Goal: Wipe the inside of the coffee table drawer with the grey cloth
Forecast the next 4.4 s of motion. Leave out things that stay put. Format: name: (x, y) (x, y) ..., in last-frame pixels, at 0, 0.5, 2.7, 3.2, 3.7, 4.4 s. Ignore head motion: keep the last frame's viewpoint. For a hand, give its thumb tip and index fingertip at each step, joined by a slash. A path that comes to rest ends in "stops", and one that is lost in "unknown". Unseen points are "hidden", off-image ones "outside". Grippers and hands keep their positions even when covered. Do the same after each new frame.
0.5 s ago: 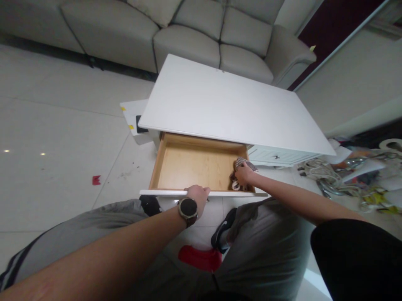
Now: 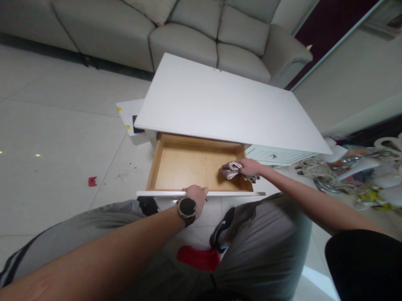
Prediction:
grey patterned cloth: (237, 172) (235, 177) (175, 176) (171, 181) (178, 177) (180, 175)
left hand: (196, 208)/(203, 193) (196, 210)/(203, 192) (201, 201)/(205, 193) (203, 202)/(205, 194) unknown
right hand: (240, 173)/(234, 169) (237, 176)/(232, 173) (173, 175)/(164, 174) (174, 184)/(167, 179) (175, 177)/(172, 169) (177, 175)/(171, 179)

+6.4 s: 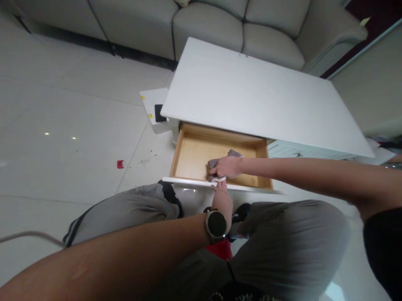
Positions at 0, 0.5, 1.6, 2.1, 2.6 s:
grey patterned cloth: (223, 166) (274, 170) (215, 153) (217, 154) (273, 160)
left hand: (221, 197)/(226, 185) (223, 195)/(228, 186) (222, 199)/(234, 190) (215, 200)/(223, 192) (223, 184)/(223, 184)
right hand: (221, 176)/(221, 179) (269, 176)/(265, 180) (216, 161)/(206, 148) (222, 159)/(209, 149) (280, 165)/(270, 147)

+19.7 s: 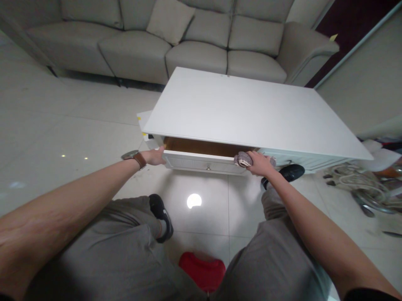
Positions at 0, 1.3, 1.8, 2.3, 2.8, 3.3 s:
grey patterned cloth: (251, 161) (256, 179) (236, 179) (227, 178) (219, 176) (221, 175)
right hand: (247, 166)/(245, 155) (258, 173)/(259, 172) (237, 177)/(238, 175) unknown

